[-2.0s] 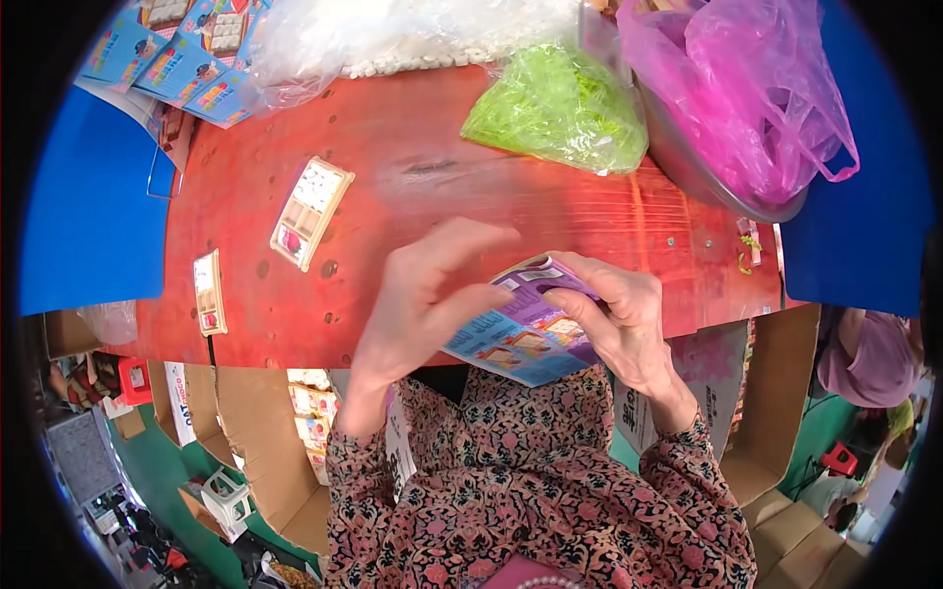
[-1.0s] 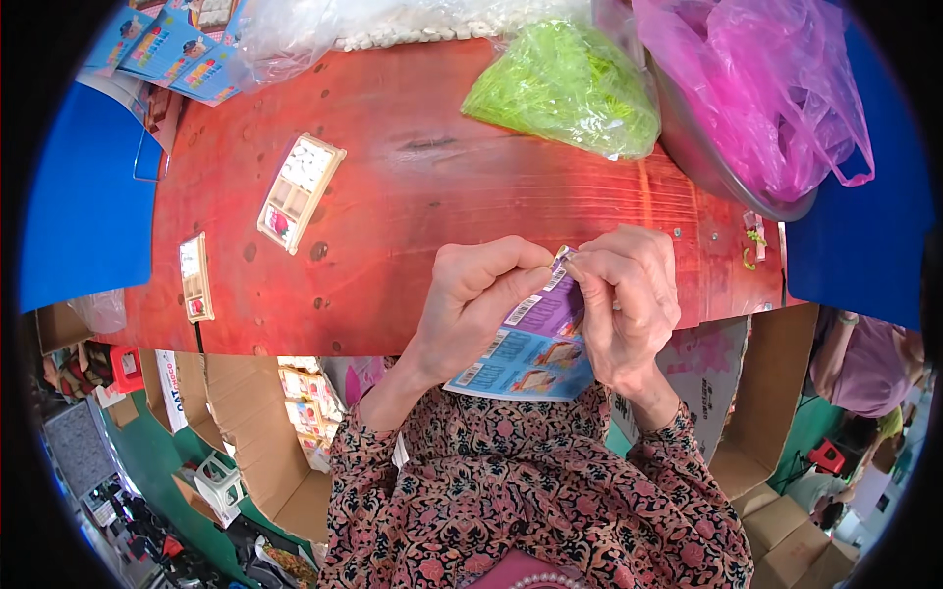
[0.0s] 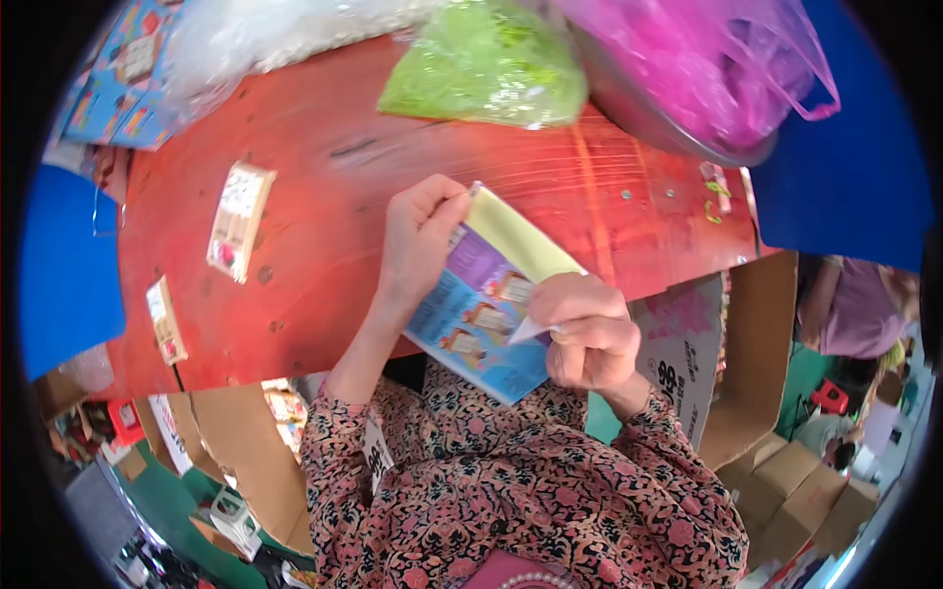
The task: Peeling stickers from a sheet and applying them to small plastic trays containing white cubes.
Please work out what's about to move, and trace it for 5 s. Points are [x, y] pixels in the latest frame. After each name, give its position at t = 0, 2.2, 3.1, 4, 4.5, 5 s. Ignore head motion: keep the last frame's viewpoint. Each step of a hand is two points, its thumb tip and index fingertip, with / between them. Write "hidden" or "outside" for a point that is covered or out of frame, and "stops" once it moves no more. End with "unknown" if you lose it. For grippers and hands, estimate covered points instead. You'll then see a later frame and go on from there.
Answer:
blue and purple sticker sheets: [494, 294] [498, 237] stops
purple sticker strip: [536, 324] [488, 366] [458, 336] [385, 354] [357, 338] [359, 326]
beige tray of white cubes: [239, 221] [321, 273] [368, 298] [363, 310] stops
blue sticker strip: [463, 345] [493, 278] stops
left hand: [463, 198]/[470, 212] [343, 285]/[302, 250] [394, 322]/[333, 289] [326, 357]/[325, 351] [295, 347]/[294, 354] [305, 333]/[302, 338]
right hand: [556, 329]/[577, 331] [454, 249]/[456, 246] [412, 288]/[413, 279] [405, 354]/[392, 319] [394, 333]/[409, 328] [387, 319]/[408, 321]

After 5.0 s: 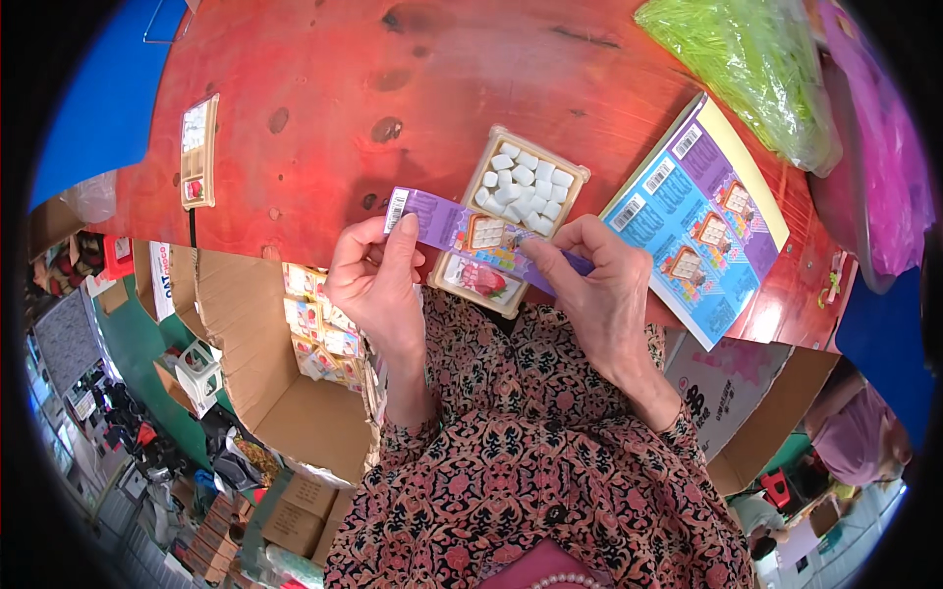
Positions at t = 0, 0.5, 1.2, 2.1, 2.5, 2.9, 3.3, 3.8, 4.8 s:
purple sticker strip: [491, 239] [489, 247] [466, 286] [459, 334] [491, 353] [472, 350] [491, 368] [515, 391] [485, 423]
beige tray of white cubes: [511, 221] [511, 221] [474, 262] [460, 296] [499, 306] [460, 301] [463, 351] [512, 444] [432, 447]
left hand: [407, 219]/[399, 224] [409, 232]/[401, 238] [401, 307]/[404, 283] [423, 336]/[421, 285] [447, 333]/[459, 280] [412, 300]/[438, 299] [430, 364]/[426, 315] [408, 428]/[428, 405] [380, 372]/[423, 372]
right hand: [533, 245]/[555, 257] [531, 251]/[556, 263] [507, 276]/[531, 278] [517, 325]/[524, 307] [518, 361]/[521, 323] [510, 353]/[533, 328] [519, 433]/[503, 366] [511, 377]/[500, 339] [504, 421]/[474, 402]

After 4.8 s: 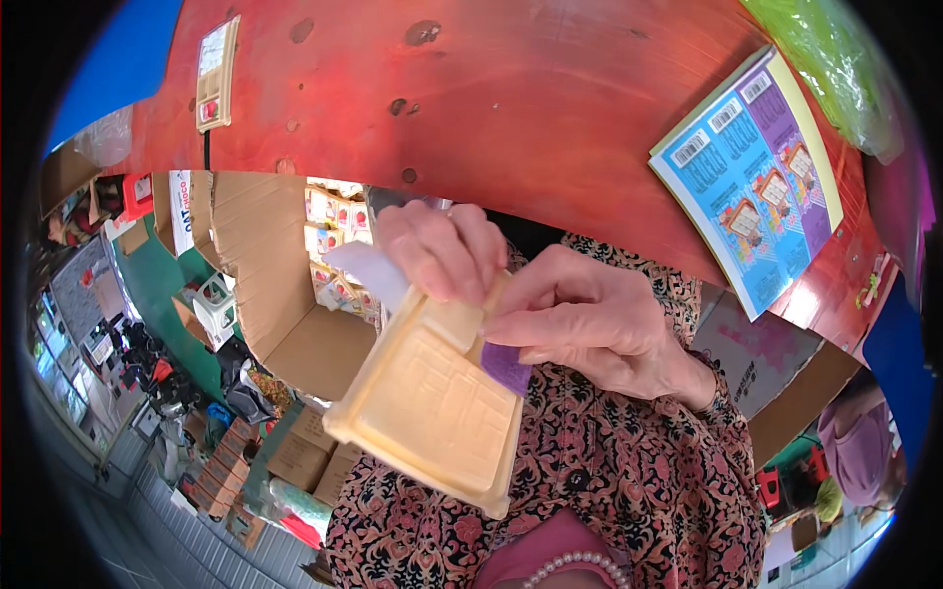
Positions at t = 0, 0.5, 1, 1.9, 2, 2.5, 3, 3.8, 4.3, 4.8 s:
purple sticker strip: [505, 367] [528, 377] [505, 394] [468, 340] [484, 333] [541, 332] [524, 323] [520, 301] [533, 287] [537, 288]
beige tray of white cubes: [439, 390] [451, 391] [424, 399] [399, 350] [414, 348] [529, 357] [530, 332] [523, 314] [537, 301] [546, 297]
left hand: [388, 296]/[439, 300] [434, 273]/[461, 277] [442, 297]/[465, 290] [399, 255]/[436, 252] [401, 251]/[437, 245] [460, 346]/[488, 316] [511, 332]/[519, 298] [517, 315]/[511, 282] [536, 305]/[522, 270] [558, 318]/[561, 207]
right hand: [528, 367]/[496, 340] [507, 362]/[508, 351] [486, 381]/[485, 361] [495, 371]/[493, 329] [493, 358]/[496, 315] [554, 351]/[542, 338] [564, 339]/[551, 323] [564, 322]/[546, 302] [574, 310]/[561, 283] [574, 307]/[564, 284]

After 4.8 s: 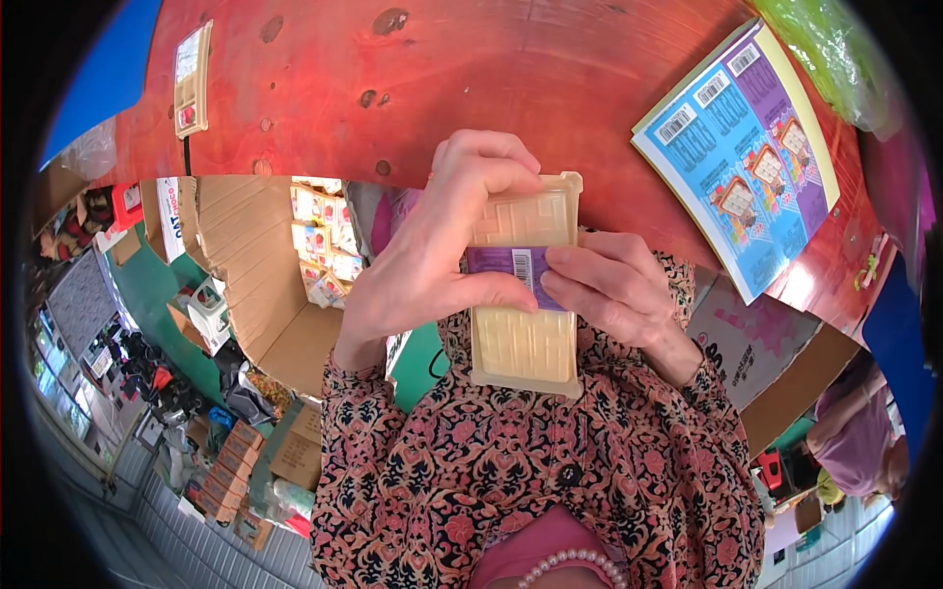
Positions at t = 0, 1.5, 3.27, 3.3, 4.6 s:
blue and purple sticker sheets: [744, 156] [744, 156] [744, 156] [744, 156] [725, 142]
beige tray of white cubes: [526, 286] [569, 306] [374, 306] [375, 304] hidden
beige tray of white cubes: [192, 80] [192, 80] hidden hidden [359, 2]
blue sticker strip: [718, 187] [718, 187] [718, 187] [718, 187] [699, 181]
left hand: [539, 307]/[536, 191] [513, 311]/[526, 270] [371, 315]/[368, 301] [371, 315]/[367, 302] [378, 37]/[327, 6]
right hand: [558, 294]/[545, 271] [535, 289]/[536, 246] [512, 277]/[499, 251] [512, 277]/[499, 251] [782, 152]/[825, 129]

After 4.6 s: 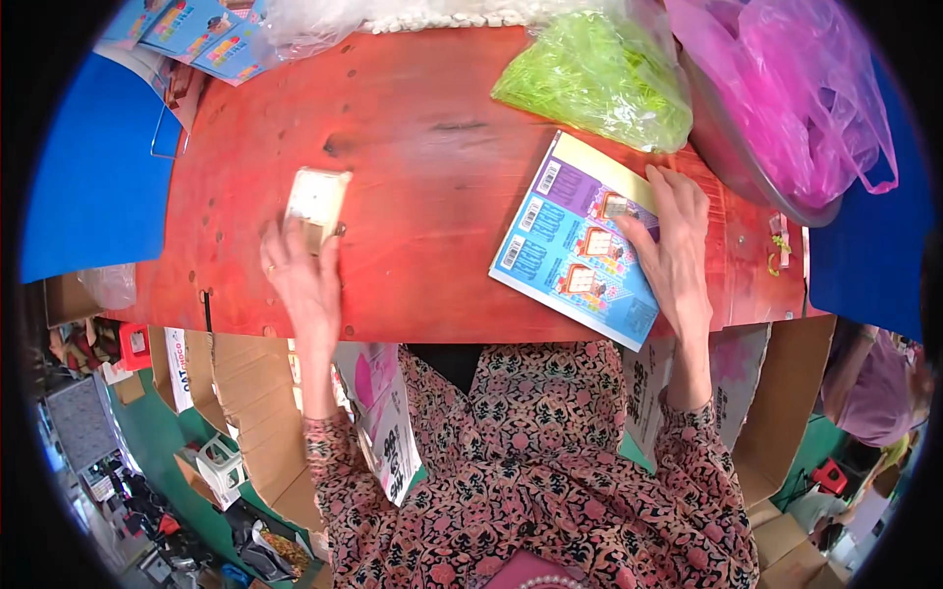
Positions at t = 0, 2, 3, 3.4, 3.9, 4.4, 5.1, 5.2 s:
blue and purple sticker sheets: [586, 239] [575, 311] [579, 252] [589, 243] [595, 219] [598, 215] [603, 232] [605, 234]
beige tray of white cubes: [312, 215] [340, 219] stops
blue sticker strip: [572, 280] [553, 362] [544, 310] [557, 291] [565, 266] [564, 270] [565, 287] [567, 290]
left hand: [329, 240]/[293, 217] [543, 295]/[556, 274] [508, 228]/[519, 223] [514, 294]/[520, 239] [523, 277]/[504, 224] [530, 287]/[516, 232] stops
right hand: [628, 220]/[658, 174] [569, 278]/[580, 241] [539, 317]/[562, 249] [549, 284]/[565, 236] [555, 276]/[555, 249] [559, 296]/[563, 269] [556, 289]/[562, 285] [558, 283]/[564, 282]

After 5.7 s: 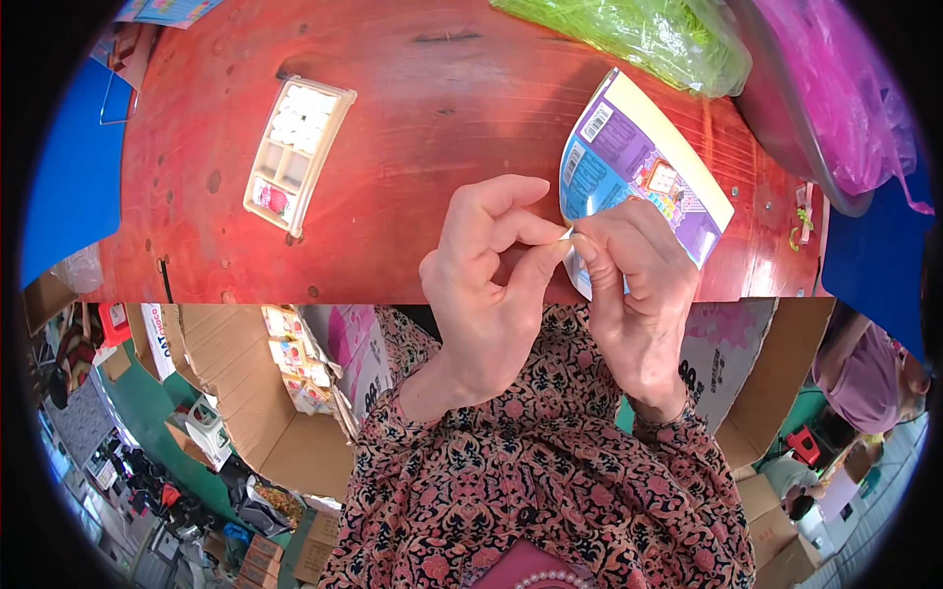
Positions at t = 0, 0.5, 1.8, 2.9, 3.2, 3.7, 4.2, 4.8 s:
blue and purple sticker sheets: [642, 183] [650, 178] [640, 184] [645, 193] [650, 206] [674, 187] [647, 189] [647, 189]
beige tray of white cubes: [298, 156] [298, 156] [298, 156] [298, 156] [298, 156] [298, 156] [293, 147] [367, 186]
blue sticker strip: [589, 247] [593, 244] [587, 249] [608, 246] [656, 232] [854, 309] [799, 293] [698, 335]
left hand: [558, 241]/[533, 185] [560, 233]/[531, 181] [558, 233]/[530, 194] [548, 225]/[513, 190] [532, 217]/[499, 184] [546, 196]/[528, 181] [304, 160]/[278, 132] [416, 208]/[346, 171]
right hand: [586, 240]/[589, 233] [587, 239]/[588, 232] [580, 238]/[580, 234] [584, 222]/[589, 227] [704, 215]/[680, 213] [867, 389]/[870, 379] [856, 324]/[843, 258] [821, 269]/[805, 298]

